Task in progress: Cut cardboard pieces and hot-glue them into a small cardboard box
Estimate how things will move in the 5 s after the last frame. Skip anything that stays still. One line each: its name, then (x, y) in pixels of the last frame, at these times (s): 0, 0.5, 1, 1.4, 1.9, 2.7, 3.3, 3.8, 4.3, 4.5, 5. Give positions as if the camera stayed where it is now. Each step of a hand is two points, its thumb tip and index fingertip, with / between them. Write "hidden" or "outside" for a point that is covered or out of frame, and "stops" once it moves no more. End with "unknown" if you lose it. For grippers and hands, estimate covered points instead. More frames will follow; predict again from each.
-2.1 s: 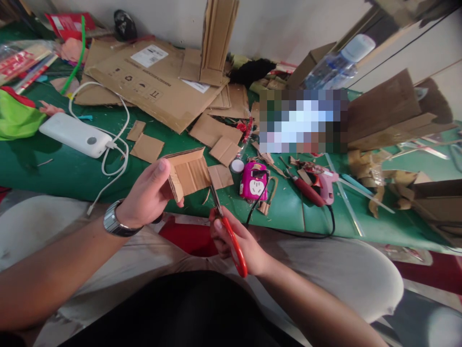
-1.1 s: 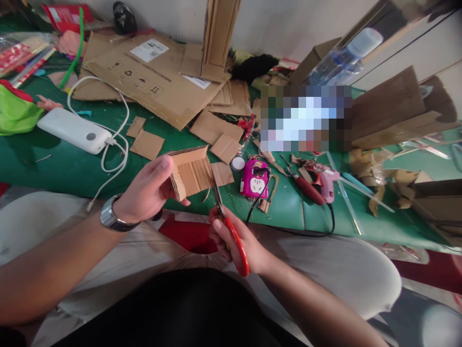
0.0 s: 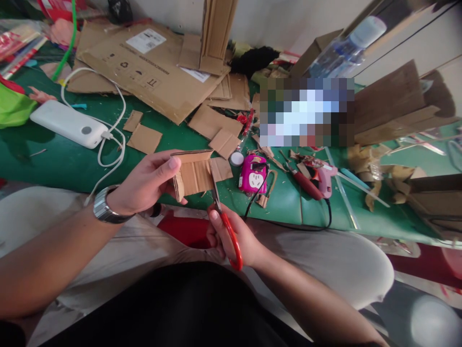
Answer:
red and yellow scissors: (224, 221) (226, 219) (226, 220) (230, 220) (227, 219) (227, 221) (226, 210) (213, 171) (199, 134) (194, 119) (186, 122)
small open cardboard box: (193, 174) (195, 177) (196, 179) (198, 181) (196, 183) (195, 188) (188, 186) (161, 197) (125, 146) (131, 141) (178, 160)
small cardboard square: (224, 143) (224, 143) (224, 143) (224, 143) (224, 143) (224, 143) (224, 143) (224, 143) (227, 139) (228, 138) (231, 135)
left hand: (186, 158)/(197, 163) (188, 159)/(200, 167) (189, 160)/(199, 171) (191, 163)/(201, 171) (191, 166)/(203, 171) (186, 166)/(201, 174) (177, 198)/(193, 141) (128, 202)/(181, 134) (86, 136)/(134, 105) (96, 131)/(136, 105) (185, 168)/(171, 132)
right hand: (208, 208)/(210, 224) (210, 208)/(210, 225) (207, 208)/(210, 225) (208, 206)/(211, 223) (198, 212)/(213, 224) (200, 209)/(211, 220) (209, 206)/(218, 197) unknown

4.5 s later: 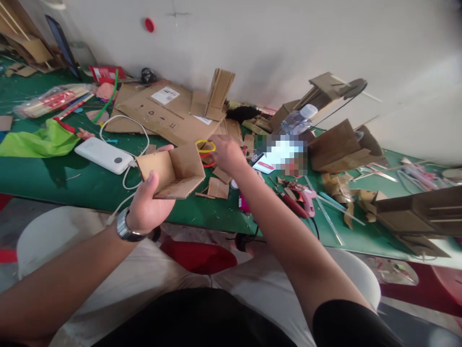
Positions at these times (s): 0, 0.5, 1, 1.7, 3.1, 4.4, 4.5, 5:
small open cardboard box: (173, 172) (196, 184) (213, 210) (217, 210) (211, 212) (220, 204) (219, 205) (215, 207)
small cardboard square: (229, 168) (231, 165) (228, 209) (232, 207) (226, 208) (238, 203) (236, 204) (231, 205)
left hand: (160, 166)/(175, 149) (202, 190)/(190, 164) (224, 239)/(214, 193) (222, 230)/(222, 190) (227, 234)/(222, 192) (218, 226)/(219, 187) (219, 227)/(220, 189) (224, 233)/(222, 190)
right hand: (213, 151)/(208, 143) (230, 176)/(228, 159) (227, 226)/(220, 210) (235, 224)/(226, 207) (233, 227)/(220, 206) (236, 224)/(232, 200) (235, 226)/(230, 204) (233, 223)/(226, 209)

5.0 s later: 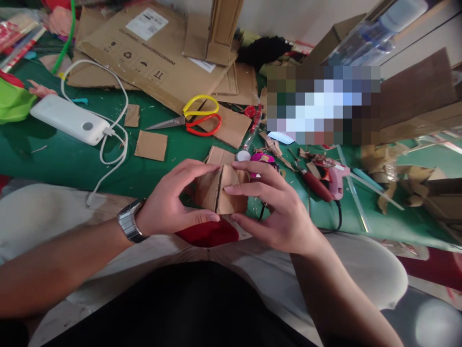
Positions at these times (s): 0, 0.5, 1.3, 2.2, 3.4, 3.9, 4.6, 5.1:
small open cardboard box: (211, 190) (209, 191) (211, 194) (210, 194) (208, 191) (208, 191) (211, 202) (205, 195)
small cardboard square: (232, 190) (229, 190) (234, 191) hidden (234, 192) (255, 180) (239, 213) (225, 193)
left hand: (222, 223)/(222, 168) (223, 223)/(218, 169) (224, 227)/(221, 171) (223, 228)/(222, 170) (219, 221)/(224, 168) (216, 212)/(224, 168) (217, 223)/(227, 178) (222, 222)/(218, 170)
right hand: (235, 210)/(225, 193) (233, 206)/(226, 194) (211, 208)/(233, 173) unknown

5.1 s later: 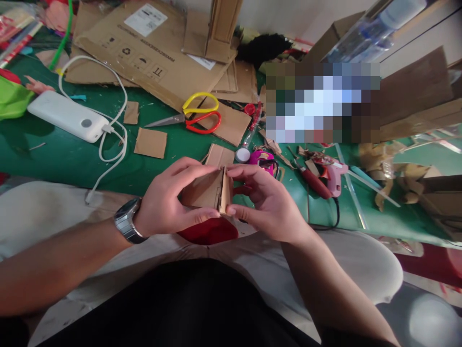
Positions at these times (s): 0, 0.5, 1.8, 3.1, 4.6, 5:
small open cardboard box: (205, 192) (205, 190) (208, 190) (212, 182) (218, 213) (195, 178)
left hand: (222, 218)/(218, 167) (222, 216)/(217, 167) (221, 219)/(221, 167) (215, 205)/(220, 169) (196, 211)/(215, 161) (162, 195)/(182, 119)
right hand: (224, 212)/(228, 176) (223, 206)/(228, 171) (222, 205)/(231, 172) (213, 195)/(241, 175) (285, 207)/(247, 162) (228, 181)/(219, 163)

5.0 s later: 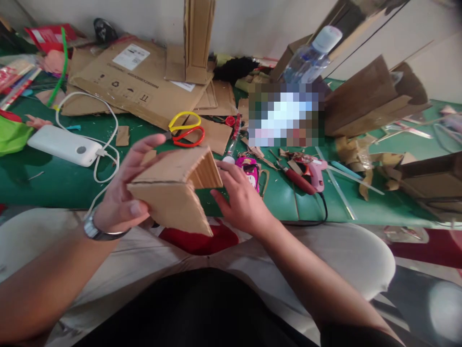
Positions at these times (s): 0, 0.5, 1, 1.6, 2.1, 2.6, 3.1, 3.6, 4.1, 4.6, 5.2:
small open cardboard box: (177, 188) (165, 161) (184, 189) (192, 200) (194, 202) (193, 201) (197, 194) (201, 196) (202, 198) (202, 196) (199, 190)
small cardboard square: (204, 167) (202, 168) (251, 178) (224, 198) (224, 200) (224, 199) (221, 189) (223, 189) (222, 188) (227, 200) (221, 187)
left hand: (146, 205)/(162, 139) (159, 216)/(133, 134) (170, 223)/(166, 165) (173, 237)/(178, 188) (175, 233)/(183, 188) (172, 232)/(181, 187) (177, 214)/(188, 171) (185, 206)/(193, 171) (187, 197)/(197, 175) (185, 188)/(202, 179) (179, 177)/(199, 179)
right hand: (214, 188)/(205, 172) (204, 178)/(204, 169) (246, 207)/(239, 147) (220, 228)/(213, 166) (220, 230)/(216, 163) (218, 229)/(215, 163) (213, 220)/(216, 171) (217, 210)/(217, 181) (219, 200)/(221, 171) (212, 194)/(227, 192) (212, 171)/(226, 186)

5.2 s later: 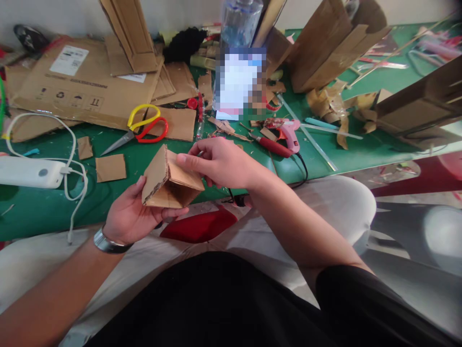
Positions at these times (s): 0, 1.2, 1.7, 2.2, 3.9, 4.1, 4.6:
small open cardboard box: (169, 181) (168, 189) (154, 195) (156, 190) hidden (164, 191) (171, 184)
small cardboard square: (186, 172) (182, 189) (165, 180) (172, 170) (153, 143) stops
left hand: (144, 174)/(164, 170) (136, 181)/(162, 176) (123, 183)/(159, 170) (118, 183)/(155, 165) unknown
right hand: (168, 158)/(191, 170) (193, 218)/(192, 169) (176, 225)/(179, 166) (179, 209)/(188, 168) (169, 171)/(163, 152) (173, 175)/(169, 159) (170, 188)/(173, 181)

